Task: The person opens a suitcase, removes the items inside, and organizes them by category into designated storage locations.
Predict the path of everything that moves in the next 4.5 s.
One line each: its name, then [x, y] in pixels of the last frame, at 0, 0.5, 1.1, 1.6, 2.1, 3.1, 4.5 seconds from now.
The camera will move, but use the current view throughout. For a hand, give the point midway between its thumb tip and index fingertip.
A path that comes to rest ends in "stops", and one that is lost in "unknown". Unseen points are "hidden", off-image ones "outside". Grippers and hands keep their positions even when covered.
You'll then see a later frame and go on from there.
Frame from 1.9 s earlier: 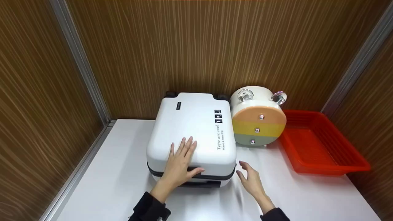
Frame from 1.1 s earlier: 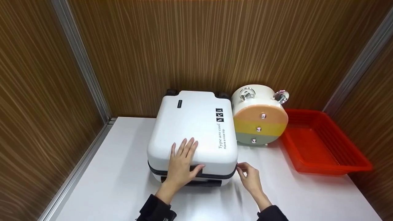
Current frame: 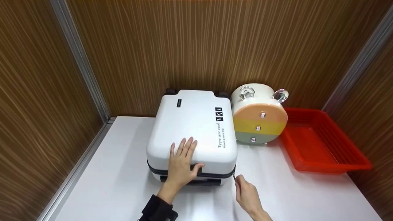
left hand: [203, 151] [204, 151] [203, 153] [209, 180] [214, 180] [181, 179] [149, 152]
right hand: [238, 180] [220, 187] [213, 185] [220, 155] [207, 154] stops

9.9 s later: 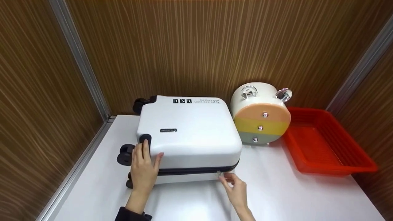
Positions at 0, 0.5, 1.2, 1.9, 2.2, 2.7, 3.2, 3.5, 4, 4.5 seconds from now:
left hand: [158, 145] [158, 145] [158, 145] [158, 145] [162, 159] [183, 176] [179, 176] [168, 180] [134, 170] [129, 163]
right hand: [225, 173] [222, 178] [197, 184] [184, 182] [194, 165] [208, 148] stops

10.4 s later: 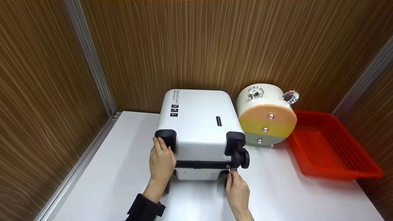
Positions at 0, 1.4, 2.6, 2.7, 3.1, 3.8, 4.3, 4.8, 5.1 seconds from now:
left hand: [168, 141] [169, 141] [186, 171] [185, 172] [170, 171] [152, 150] [153, 146] [159, 133] [197, 141]
right hand: [232, 172] [193, 173] [238, 152] [238, 151] [239, 150] [240, 151] [240, 151] [243, 155] [243, 155]

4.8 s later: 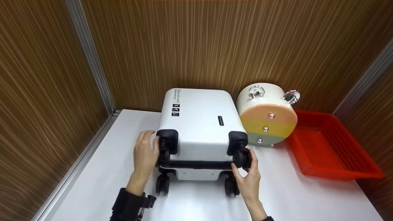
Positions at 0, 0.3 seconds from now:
left hand: [161, 133] [199, 142]

